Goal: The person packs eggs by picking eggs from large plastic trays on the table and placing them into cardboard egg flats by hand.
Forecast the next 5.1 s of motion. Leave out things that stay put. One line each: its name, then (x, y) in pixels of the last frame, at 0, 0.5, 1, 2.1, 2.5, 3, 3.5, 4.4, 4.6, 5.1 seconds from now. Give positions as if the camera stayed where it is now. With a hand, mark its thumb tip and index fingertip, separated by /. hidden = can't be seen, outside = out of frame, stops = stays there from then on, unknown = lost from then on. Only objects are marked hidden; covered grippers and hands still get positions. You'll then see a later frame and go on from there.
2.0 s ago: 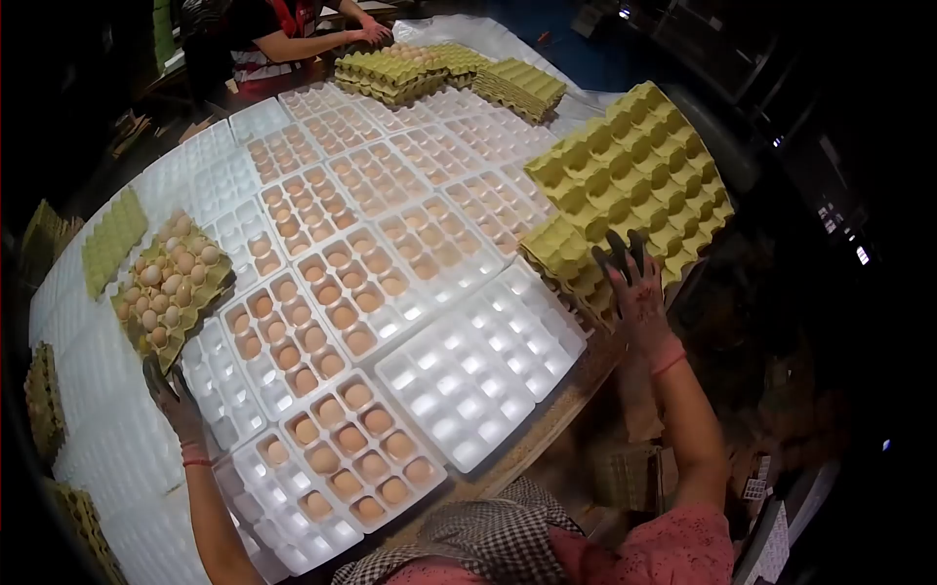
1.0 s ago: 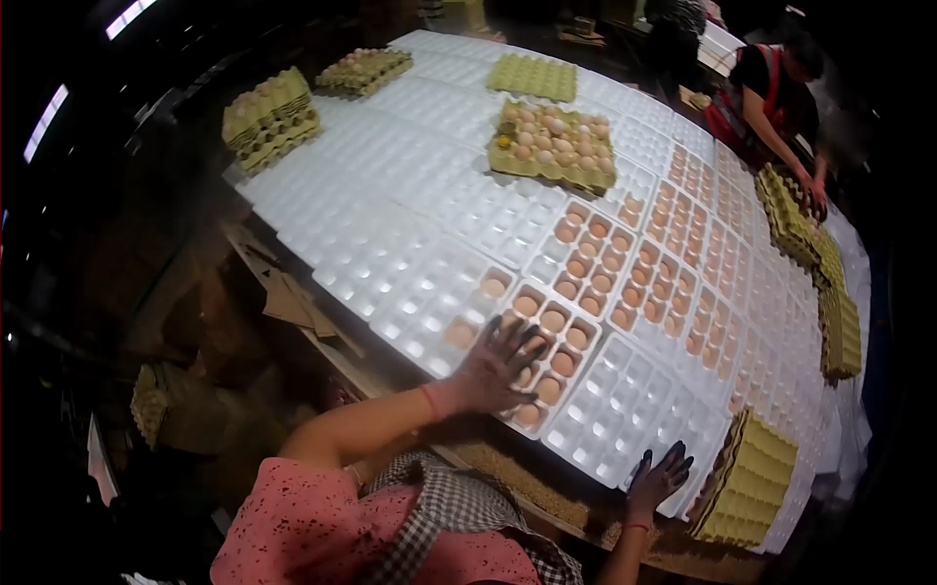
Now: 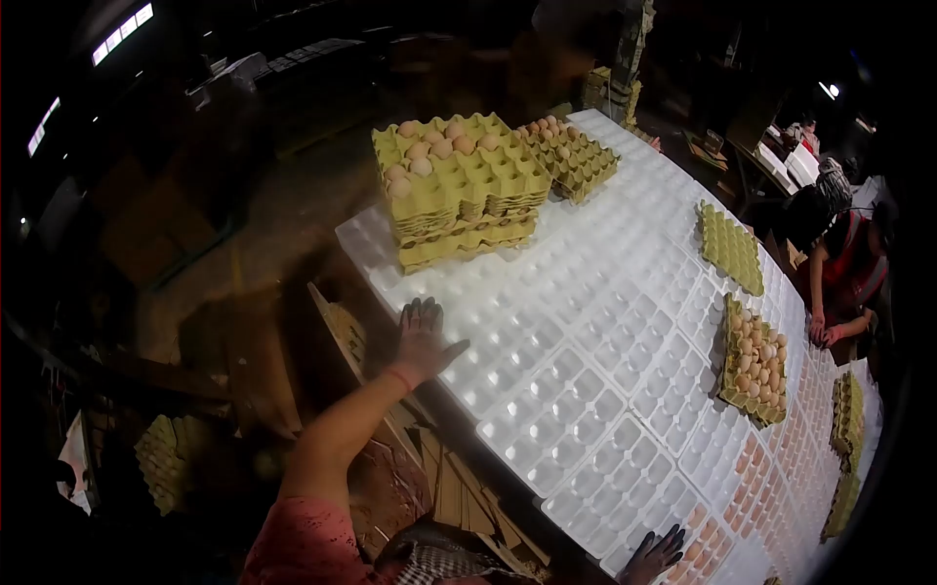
yellow cardboard egg flat: (457, 164) (460, 179) (462, 213) (508, 202) (623, 386) (634, 424) (698, 565) (700, 556) stops
yellow cardboard egg flat: (463, 208) (456, 217) hidden hidden hidden (602, 428) (622, 429) stops
yellow cardboard egg flat: (466, 227) (455, 233) hidden hidden hidden (599, 456) hidden hidden hidden hidden
brown egg: (407, 129) (408, 131) (408, 153) (457, 81) (642, 262) (688, 386) (760, 535) (767, 531) hidden hidden
brown egg: (489, 142) (491, 147) (501, 171) (553, 175) (690, 413) (678, 437) outside (727, 568) (761, 539) hidden
brown egg: (454, 132) (455, 134) (464, 157) (512, 119) (684, 346) (694, 417) (741, 556) (738, 551) hidden hidden
brown egg: (433, 137) (434, 142) (439, 171) (470, 121) (653, 329) (664, 387) (727, 539) (719, 531) (719, 531) hidden
brown egg: (464, 145) (466, 151) (475, 182) (505, 161) (664, 381) (663, 425) (725, 577) hidden hidden hidden
brown egg: (442, 149) (442, 155) (449, 188) (464, 150) (635, 359) (650, 421) (718, 567) hidden hidden hidden
brown egg: (417, 151) (417, 160) (421, 200) (430, 139) (605, 327) (638, 414) (713, 556) (728, 556) hidden hidden
pale egg: (420, 167) (420, 181) (428, 230) (407, 178) (576, 362) (600, 414) (683, 568) (682, 558) stops
brown egg: (395, 173) (393, 187) (397, 236) (391, 156) (543, 330) (593, 428) (685, 568) hidden hidden hidden
brown egg: (398, 187) (396, 208) (403, 274) (471, 331) (512, 366) (544, 414) (648, 574) (663, 569) stops
left hand: (464, 343)/(436, 304) (353, 202)/(349, 193) (347, 190)/(354, 187) (442, 221)/(449, 212) (521, 330)/(548, 314) (579, 378)/(587, 375) (679, 557)/(702, 548) (754, 532)/(761, 509) (736, 550)/(748, 533) (774, 550)/(789, 535)
right hand: (647, 536)/(676, 528) (534, 438)/(580, 412) (565, 247)/(592, 219) (597, 177)/(594, 172) (673, 451)/(689, 436) (673, 524)/(687, 501) outside (714, 578)/(735, 557) (748, 560)/(766, 539) (758, 549)/(774, 539)

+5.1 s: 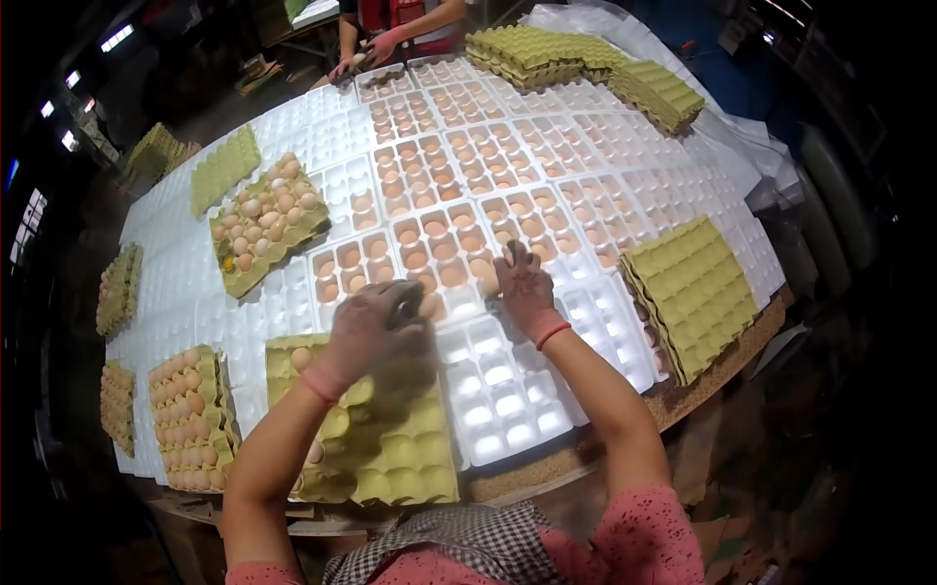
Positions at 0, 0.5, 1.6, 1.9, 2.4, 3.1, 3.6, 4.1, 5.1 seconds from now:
brown egg: hidden hidden (279, 424) (288, 441) (307, 477) hidden hidden hidden hidden
pale egg: (313, 450) (313, 450) (313, 450) (323, 443) (346, 427) hidden hidden hidden hidden
left hand: (417, 324)/(415, 287) (553, 275)/(550, 260) (283, 469)/(282, 443) (278, 477)/(278, 448) (238, 448)/(238, 424) (284, 493)/(275, 462) (534, 341)/(530, 312) (558, 371)/(556, 328) (272, 413)/(270, 403)
right hand: (489, 298)/(497, 265) (565, 233)/(572, 222) (301, 429)/(318, 413) (314, 456)/(313, 434) (361, 421)/(320, 442) (564, 292)/(574, 270) (539, 291)/(528, 267) (587, 303)/(594, 274) (432, 470)/(446, 427)

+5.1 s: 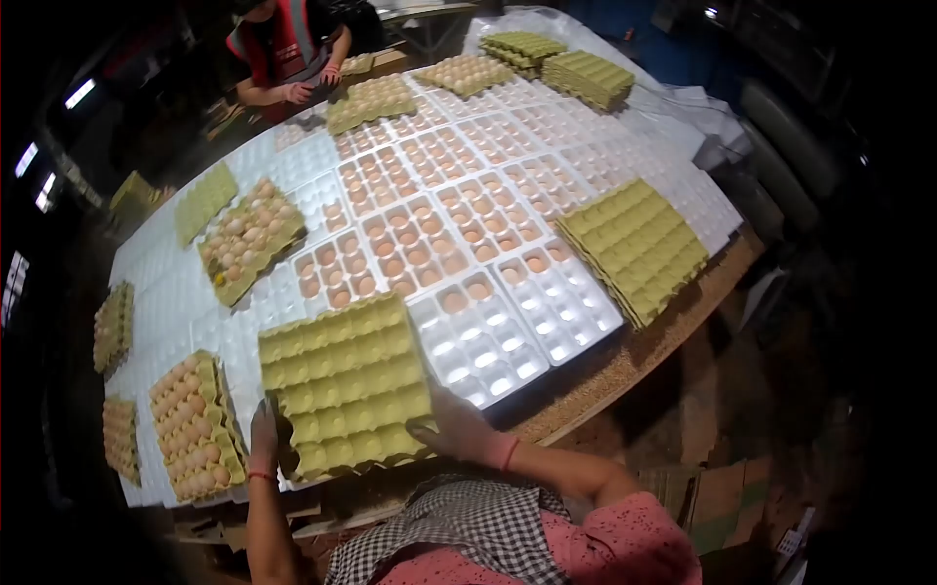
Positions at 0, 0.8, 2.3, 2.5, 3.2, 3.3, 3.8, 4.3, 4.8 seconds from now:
yellow cardboard egg flat: (348, 386) (638, 246) stops
yellow cardboard egg flat: (195, 426) (195, 426) (181, 428) (220, 420) (341, 404) stops
left hand: (269, 400)/(267, 395) (627, 277)/(587, 265) (171, 489)/(164, 477) (199, 488)/(184, 468) (382, 473)/(369, 435) (400, 465)/(393, 436) (394, 442)/(384, 412) (449, 337)/(444, 322) (326, 320)/(314, 291)
right hand: (421, 425)/(428, 383) (692, 235)/(697, 226) (171, 374)/(182, 356) (232, 380)/(240, 356) (406, 442)/(394, 423) (407, 413)/(406, 386) (393, 375)/(382, 364) (475, 328)/(474, 301) (368, 334)/(355, 313)

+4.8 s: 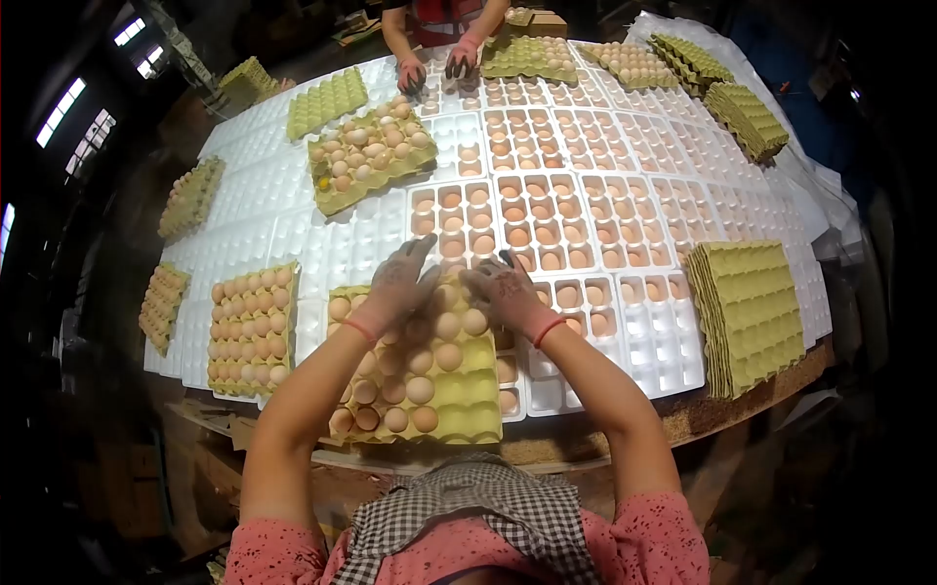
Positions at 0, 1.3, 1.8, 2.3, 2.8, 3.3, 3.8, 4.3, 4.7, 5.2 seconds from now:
left hand: (436, 270)/(432, 235) (610, 361)/(624, 333) (642, 364)/(652, 336) (412, 347)/(427, 320) (380, 382)/(393, 362) (485, 396)/(502, 365) (513, 340)/(524, 312) (394, 446)/(396, 420) (387, 441)/(394, 413) (393, 320)/(405, 301)
right hand: (474, 300)/(468, 273) (663, 307)/(674, 288) (670, 313)/(670, 301) (444, 346)/(448, 315) (425, 398)/(427, 378) (583, 400)/(597, 375) (572, 393)/(578, 370) (388, 405)/(397, 384) (406, 320)/(401, 305) (525, 350)/(540, 312)

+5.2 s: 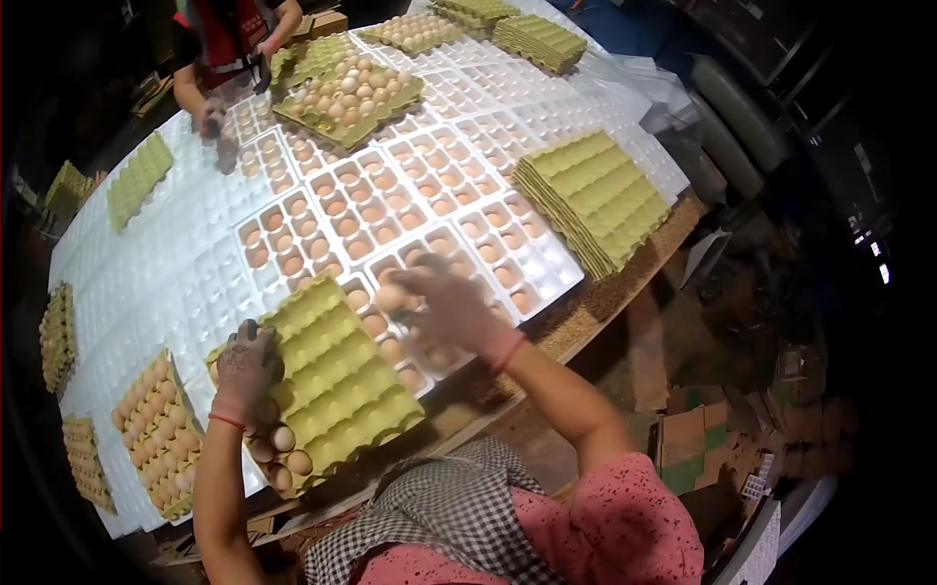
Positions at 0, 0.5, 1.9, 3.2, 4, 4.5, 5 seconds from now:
left hand: (269, 356)/(271, 333) (422, 281)/(421, 237) (216, 392)/(212, 360) (178, 328)/(173, 306) (266, 468)/(258, 440) (148, 362)/(135, 340) (224, 311)/(220, 288)
right hand: (397, 320)/(393, 280) (539, 245)/(537, 232) (223, 343)/(220, 323) (207, 316)/(200, 301) (287, 469)/(270, 438) (194, 383)/(200, 360) (212, 261)/(208, 243)

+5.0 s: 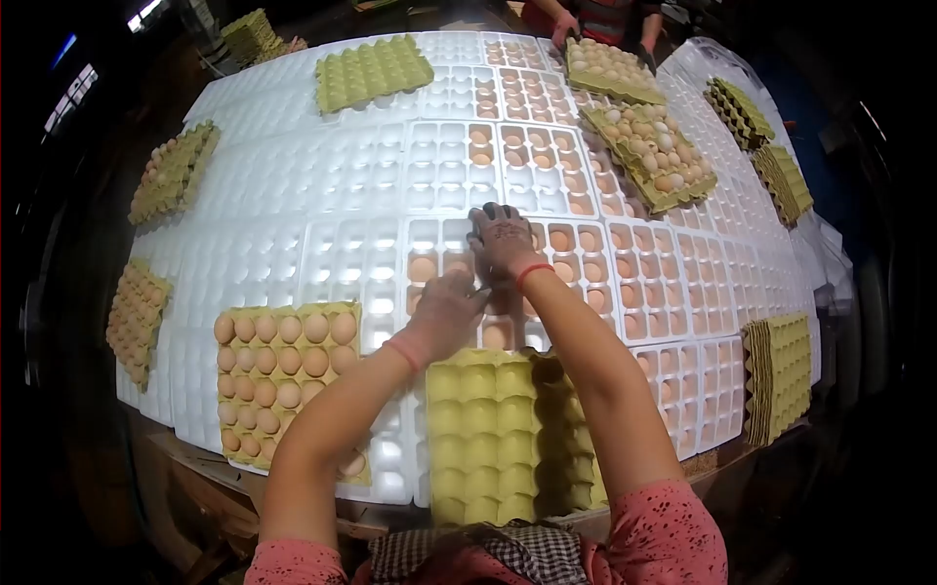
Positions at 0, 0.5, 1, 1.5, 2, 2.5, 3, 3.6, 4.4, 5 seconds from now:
yellow cardboard egg flat: (512, 436) (537, 451) (862, 378) (786, 368) (797, 370) (695, 396) stops
stack of empty yellow egg flats: (776, 376) (776, 376) (776, 376) (778, 374) (787, 374) (678, 404) stops
left hand: (480, 315)/(488, 286) (462, 477)/(459, 450) (821, 455)/(816, 417) (618, 502)/(623, 477) (488, 534)/(471, 488) (455, 517)/(458, 474) (320, 528)/(302, 500) (276, 447)/(267, 416) (343, 454)/(333, 413) (481, 449)/(493, 417)
right hand: (472, 238)/(475, 214) (608, 479)/(642, 446) (812, 439)/(830, 420) (797, 421)/(790, 407) (786, 431)/(768, 415) (678, 480)/(711, 470) (540, 420)/(550, 394) (348, 469)/(344, 442) (423, 411)/(445, 375) (527, 388)/(525, 364)

